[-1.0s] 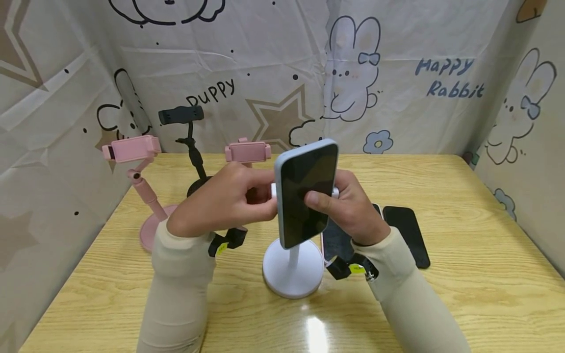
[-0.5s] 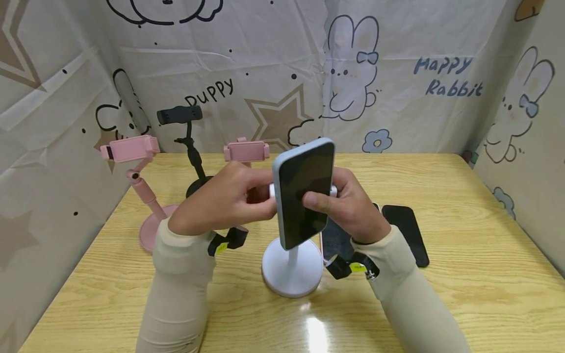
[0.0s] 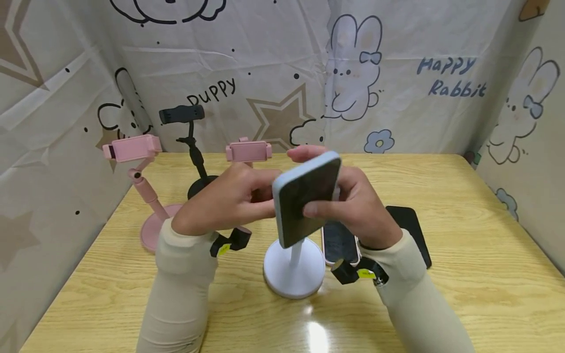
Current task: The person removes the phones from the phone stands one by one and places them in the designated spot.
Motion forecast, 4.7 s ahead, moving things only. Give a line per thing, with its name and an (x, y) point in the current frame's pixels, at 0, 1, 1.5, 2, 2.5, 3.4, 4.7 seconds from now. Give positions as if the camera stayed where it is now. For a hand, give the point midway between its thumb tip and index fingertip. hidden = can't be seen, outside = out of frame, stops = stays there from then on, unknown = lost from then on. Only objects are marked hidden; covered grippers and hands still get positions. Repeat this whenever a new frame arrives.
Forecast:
smartphone in light blue case: (306, 199) (357, 171) (331, 186) (316, 197) (304, 215) (303, 232) (304, 251)
white phone stand: (295, 253) (277, 232) (240, 223) (219, 217) (209, 214) stops
left hand: (278, 204) (249, 187) (209, 179) (181, 171) (168, 167) (169, 167) (170, 163)
right hand: (293, 197) (345, 163) (323, 160) (308, 169) (296, 187) (296, 202) (302, 214)

